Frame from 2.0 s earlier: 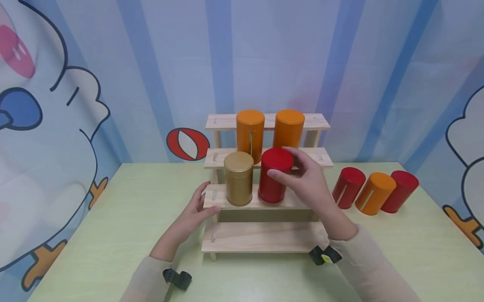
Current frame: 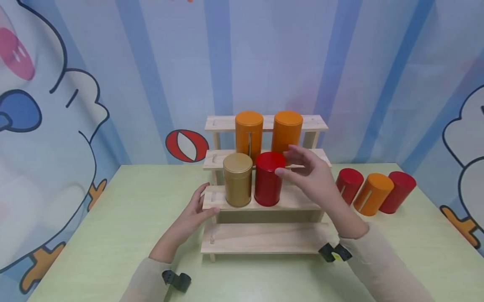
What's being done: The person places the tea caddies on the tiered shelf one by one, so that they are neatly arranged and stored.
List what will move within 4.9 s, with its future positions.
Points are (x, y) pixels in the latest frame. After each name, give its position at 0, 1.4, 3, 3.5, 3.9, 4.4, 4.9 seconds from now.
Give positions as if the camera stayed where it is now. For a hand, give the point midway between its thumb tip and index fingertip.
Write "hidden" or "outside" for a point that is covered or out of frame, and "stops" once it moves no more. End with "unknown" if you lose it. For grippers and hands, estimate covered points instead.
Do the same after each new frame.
red tea caddy: (397, 192) (397, 192) hidden hidden hidden (414, 181) (416, 169)
right hand: (279, 157) (386, 152) unknown

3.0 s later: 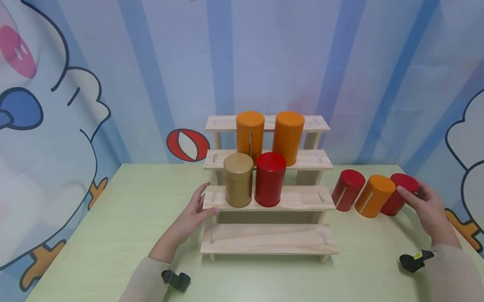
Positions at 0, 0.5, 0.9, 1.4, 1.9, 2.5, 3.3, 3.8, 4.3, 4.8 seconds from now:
red tea caddy: hidden hidden hidden (416, 183) (419, 171) (401, 157) (352, 164) (320, 173) (304, 180) (301, 180)

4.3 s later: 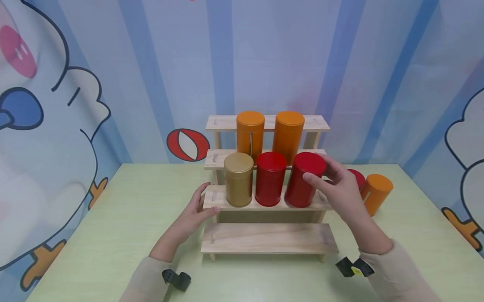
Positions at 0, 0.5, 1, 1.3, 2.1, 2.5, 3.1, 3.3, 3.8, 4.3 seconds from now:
right hand: (304, 161) (300, 162) (301, 162) (310, 159) (357, 163) (368, 165) (374, 172) (373, 173) (371, 176) unknown

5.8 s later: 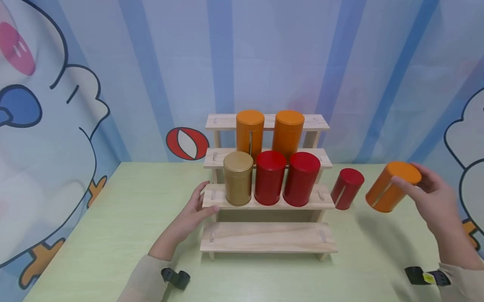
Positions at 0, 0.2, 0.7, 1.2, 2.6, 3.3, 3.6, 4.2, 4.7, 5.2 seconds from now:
orange tea caddy: (392, 187) (391, 189) (375, 196) (345, 205) (261, 220) (255, 221) stops
right hand: (388, 169) (389, 170) (373, 175) (343, 183) (259, 200) (253, 202) (253, 200) (268, 197) (310, 180) (341, 162)

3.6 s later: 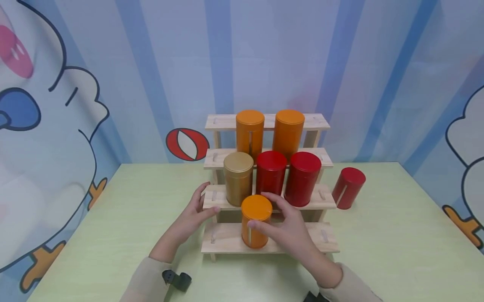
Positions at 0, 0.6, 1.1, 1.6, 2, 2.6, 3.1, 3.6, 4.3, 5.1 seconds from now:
red tea caddy with seam: (349, 188) (349, 188) (349, 188) (349, 188) (349, 188) (349, 188) (349, 188) (347, 189) (349, 188) (365, 195)
right hand: (253, 201) (269, 198) (311, 180) (342, 162) (344, 160) (347, 162) (346, 168) (343, 172) (345, 172) (362, 176)

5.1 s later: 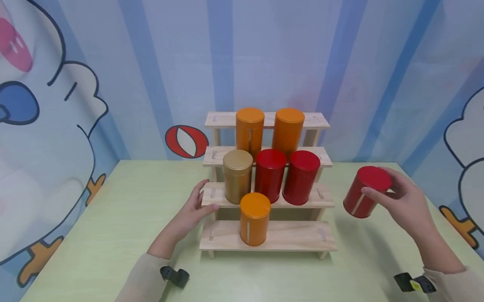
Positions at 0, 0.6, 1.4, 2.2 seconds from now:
red tea caddy with seam: (366, 192) (354, 204) (311, 214) (288, 220)
right hand: (361, 176) (349, 185) (307, 196) (285, 202)

